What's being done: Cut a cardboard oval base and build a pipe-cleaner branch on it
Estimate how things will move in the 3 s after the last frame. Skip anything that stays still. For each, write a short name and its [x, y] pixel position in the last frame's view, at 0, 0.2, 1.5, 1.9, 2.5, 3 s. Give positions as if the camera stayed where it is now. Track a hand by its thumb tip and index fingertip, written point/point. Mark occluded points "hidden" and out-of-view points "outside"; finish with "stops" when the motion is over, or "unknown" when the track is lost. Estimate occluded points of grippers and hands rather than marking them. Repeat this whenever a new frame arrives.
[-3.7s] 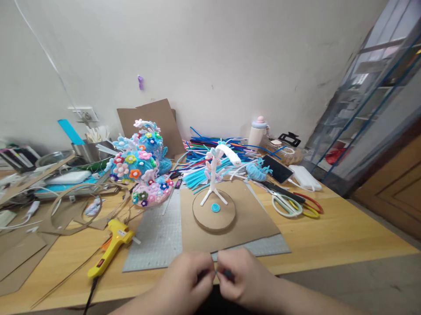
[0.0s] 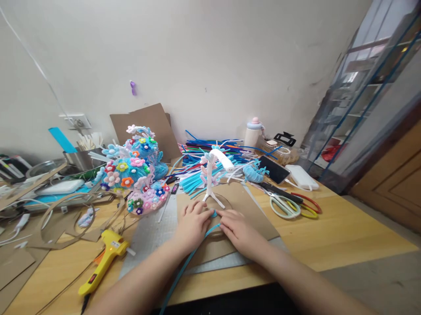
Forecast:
long light-blue pipe cleaner: [199, 243] [199, 244] [198, 264] [210, 257] [234, 283] [234, 238]
right hand: [222, 225]/[219, 230] [221, 226]/[218, 229] [238, 245]/[237, 253] [240, 243]/[244, 258] unknown

